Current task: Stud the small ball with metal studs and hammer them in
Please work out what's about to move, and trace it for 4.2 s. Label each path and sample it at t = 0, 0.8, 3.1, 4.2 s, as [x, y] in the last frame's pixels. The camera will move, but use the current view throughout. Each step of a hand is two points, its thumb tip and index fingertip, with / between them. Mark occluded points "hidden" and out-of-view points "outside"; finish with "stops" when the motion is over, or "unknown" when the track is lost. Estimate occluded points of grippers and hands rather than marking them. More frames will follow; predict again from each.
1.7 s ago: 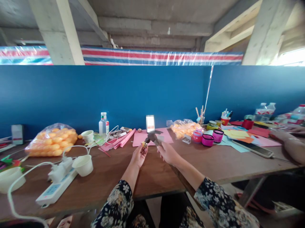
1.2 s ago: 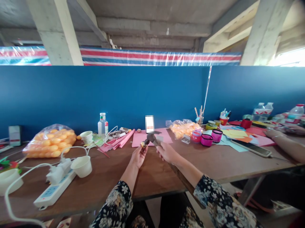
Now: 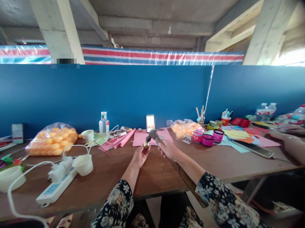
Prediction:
wooden-handled claw hammer: [175, 165] [191, 166] [207, 164] [207, 164]
left hand: [144, 145]/[146, 144] [144, 145]/[145, 144] [148, 146]/[147, 145] [150, 148]/[147, 145]
right hand: [159, 144]/[160, 148] [174, 148]/[175, 146] [158, 143]/[158, 144] [158, 140]/[158, 141]

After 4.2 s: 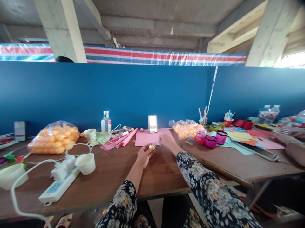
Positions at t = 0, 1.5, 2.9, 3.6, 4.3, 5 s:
right hand: [161, 140]/[161, 141] [157, 148]/[155, 147] [176, 155]/[175, 158] [158, 145]/[158, 146] [156, 147]/[156, 147] [155, 148]/[155, 149]

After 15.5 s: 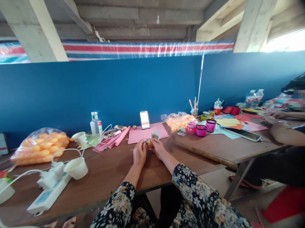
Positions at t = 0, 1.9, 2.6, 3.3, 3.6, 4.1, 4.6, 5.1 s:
small studded yellow ball: [149, 143] [140, 142] stops

